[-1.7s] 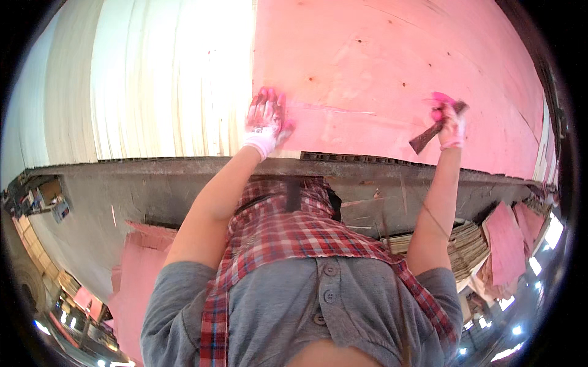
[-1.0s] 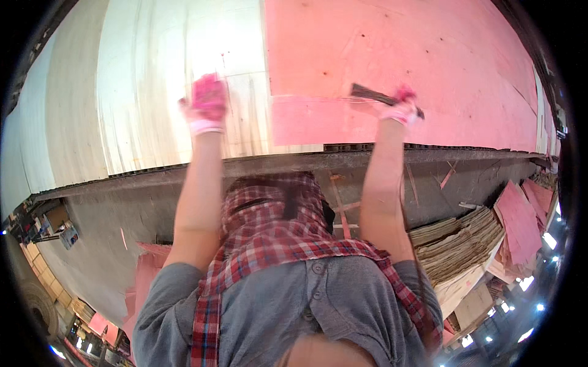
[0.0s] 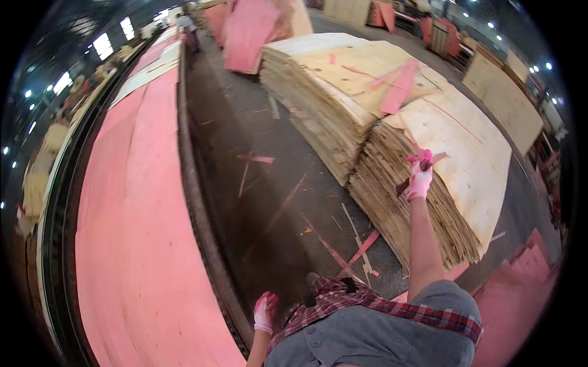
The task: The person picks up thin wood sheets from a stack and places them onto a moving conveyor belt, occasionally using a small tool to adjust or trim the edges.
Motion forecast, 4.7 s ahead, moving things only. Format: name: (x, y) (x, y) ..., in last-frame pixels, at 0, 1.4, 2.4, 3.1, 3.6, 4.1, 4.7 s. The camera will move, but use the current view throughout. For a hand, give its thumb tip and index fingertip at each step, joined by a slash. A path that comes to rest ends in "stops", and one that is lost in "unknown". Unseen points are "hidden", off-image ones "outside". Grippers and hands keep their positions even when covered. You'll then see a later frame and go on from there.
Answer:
small dark trimming knife: (412, 179) (315, 56) (304, 51) hidden hidden hidden hidden
thin pink veneer offcut: (437, 159) (379, 85) (379, 85) (379, 85) hidden hidden hidden
pale veneer sheet with a long split: (317, 42) (317, 42) (303, 32) (290, 22) (248, 29) (240, 14) (240, 14)
pale knotty veneer sheet with notched edge: hidden hidden hidden hidden hidden (231, 43) (153, 126)
left hand: (264, 298)/(268, 294) (252, 78)/(255, 80) (298, 57)/(302, 53) (259, 19)/(259, 24) (217, 41)/(217, 42) (227, 82)/(227, 86) (192, 94)/(190, 100)
right hand: (414, 161)/(425, 151) (322, 40)/(321, 42) (303, 46)/(307, 51) (311, 58)/(308, 59) (298, 41)/(298, 43) (214, 21)/(213, 21) (191, 69)/(190, 71)

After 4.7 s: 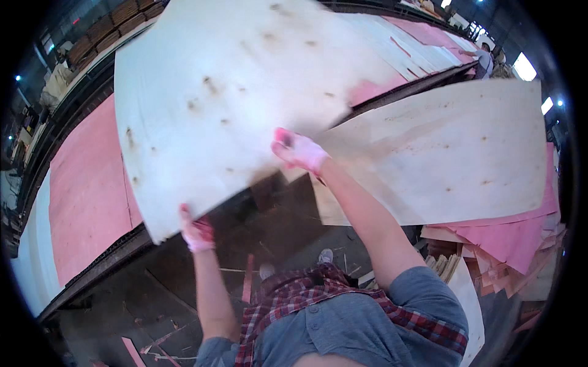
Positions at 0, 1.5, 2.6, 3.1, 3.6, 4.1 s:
small dark trimming knife: hidden (390, 235) (420, 130) (411, 131) (406, 97) (404, 95)
pale veneer sheet with a long split: (436, 154) (422, 184) (345, 68) (359, 68) (351, 54) (346, 53)
pale knotty veneer sheet with notched edge: (239, 101) (191, 119) stops
left hand: (179, 211)/(183, 202) (332, 241)/(328, 218) (321, 87)/(320, 94) (357, 127)/(359, 130) (335, 94)/(324, 101) (332, 89)/(327, 94)
right hand: (276, 148)/(279, 145) (398, 216)/(395, 223) (414, 112)/(413, 116) (407, 116)/(406, 118) (402, 84)/(402, 87) (398, 85)/(396, 90)

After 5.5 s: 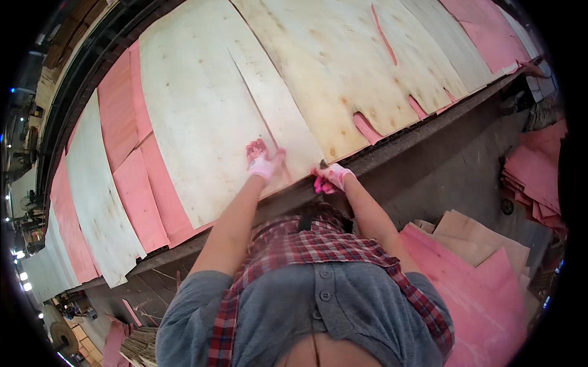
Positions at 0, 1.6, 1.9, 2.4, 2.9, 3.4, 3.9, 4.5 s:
small dark trimming knife: (322, 179) (165, 248) (152, 249) (128, 274) (128, 300) (147, 283) (132, 280) (213, 231)
pale veneer sheet with a long split: (221, 110) (214, 86) stops
pale knotty veneer sheet with notched edge: (99, 197) (115, 204) (118, 213) (114, 213) (95, 251) (84, 244) stops
plain pale veneer sheet: hidden hidden hidden (113, 289) (113, 289) (96, 238) (97, 243) (134, 171)
left hand: (284, 154)/(260, 146) (164, 307)/(166, 298) (136, 279)/(146, 271) (107, 280)/(107, 272) (95, 314)/(92, 311) (115, 310)/(119, 306) (121, 291)/(124, 285) (153, 250)/(154, 248)
right hand: (313, 173)/(316, 181) (146, 243)/(151, 244) (141, 251)/(149, 248) (119, 264)/(124, 267) (128, 306)/(132, 304) (135, 275)/(141, 274) (124, 276)/(128, 275) (198, 222)/(202, 223)

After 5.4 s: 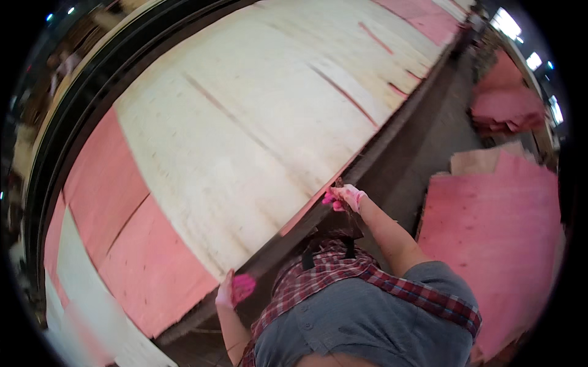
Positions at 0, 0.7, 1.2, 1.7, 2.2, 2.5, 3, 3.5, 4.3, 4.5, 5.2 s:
small dark trimming knife: (345, 200) (403, 74) (381, 53) (332, 105) (300, 310) (250, 361) outside (175, 351) (161, 323) (165, 306) (209, 286)
pale veneer sheet with a long split: (294, 101) (299, 82) (293, 83) (206, 146) stops
pale knotty veneer sheet with notched edge: (92, 307) (92, 307) (92, 307) (92, 307) (92, 307) (92, 307) (92, 307) (123, 324) (122, 316) (127, 315) (128, 269)
plain pale veneer sheet: (207, 170) (197, 150) stops
narrow pink veneer strip: (375, 38) (375, 38) (370, 37) (348, 152) (333, 339) outside outside outside outside (220, 366) (189, 357)
left hand: (230, 270)/(247, 276) (339, 140)/(314, 127) (342, 140)/(317, 133) (348, 155)/(324, 149) (333, 317)/(331, 310) (276, 361)/(276, 351) outside outside outside/(194, 360) outside/(219, 362) (184, 352)/(186, 346)
right hand: (332, 190)/(328, 192) (395, 70)/(400, 73) (376, 54)/(375, 53) (340, 125)/(337, 124) (308, 315)/(302, 323) (251, 365)/outside outside (167, 352)/(170, 349) (152, 324)/(158, 321) (156, 312)/(162, 306) (190, 286)/(198, 280)

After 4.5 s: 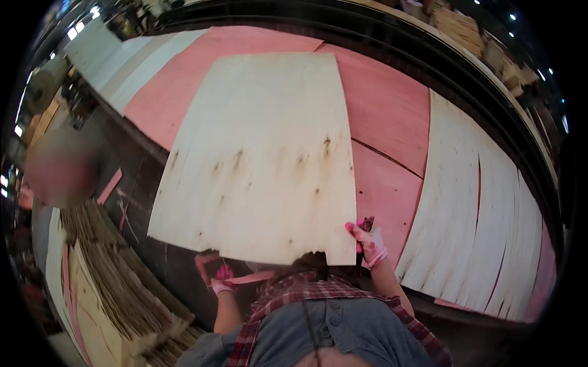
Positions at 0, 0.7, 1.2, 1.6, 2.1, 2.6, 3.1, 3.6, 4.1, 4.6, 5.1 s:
small dark trimming knife: (366, 237) (397, 270) (405, 274) (405, 274) (402, 277) (399, 280) (411, 231) (349, 271) (386, 276) (358, 247) (382, 235)
pale knotty veneer sheet with notched edge: (262, 161) (315, 155) (344, 156) (347, 160) (353, 158) (345, 172) (338, 169) stops
narrow pink veneer strip: (225, 280) (245, 253) (269, 230) (278, 225) (283, 219) (280, 223) (377, 207) (355, 219) (357, 231) (341, 202) (331, 197)
left hand: (209, 277)/(217, 269) (233, 238)/(241, 238) (264, 219)/(266, 221) (273, 216)/(271, 215) (281, 213)/(277, 213) (278, 215)/(282, 223) (355, 226)/(341, 240) (344, 238)/(328, 246) (343, 246)/(326, 250) (323, 210)/(320, 203) (331, 215)/(331, 225)
right hand: (351, 227)/(354, 230) (390, 254)/(391, 256) (404, 258)/(402, 259) (405, 258)/(403, 259) (403, 258)/(402, 260) (408, 261)/(406, 264) (407, 213)/(408, 205) (374, 253)/(368, 250) (379, 262)/(382, 255) (347, 244)/(351, 234) (375, 233)/(373, 226)

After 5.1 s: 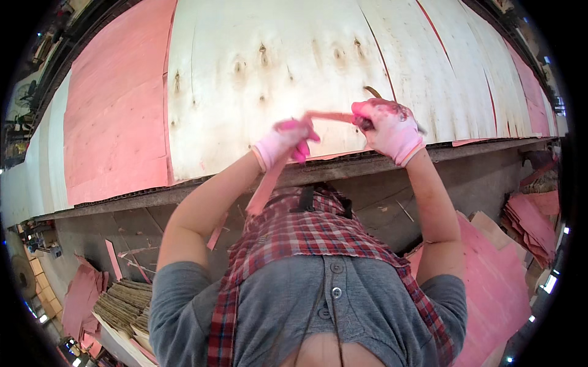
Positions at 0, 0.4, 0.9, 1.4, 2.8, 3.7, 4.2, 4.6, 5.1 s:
small dark trimming knife: (377, 119) (365, 113) (316, 122) (308, 160) (412, 163) (310, 156) (285, 187) (279, 177) (253, 113)
narrow pink veneer strip: (303, 119) (301, 131) (291, 125) (267, 113) (328, 160) (268, 166) (264, 172) (254, 192) (236, 144)
left hand: (310, 130)/(316, 138) (302, 139)/(303, 163) (294, 131)/(290, 144) (262, 80)/(279, 83) (343, 113)/(346, 115) (241, 172)/(219, 147) (258, 174)/(262, 179) (236, 210)/(251, 209) (241, 163)/(252, 163)
right hand: (368, 122)/(361, 115) (354, 114)/(347, 98) (298, 131)/(288, 123) (290, 154)/(283, 153) (403, 131)/(397, 145) (289, 150)/(290, 158) (271, 186)/(278, 181) (278, 159)/(264, 173) (237, 128)/(241, 127)

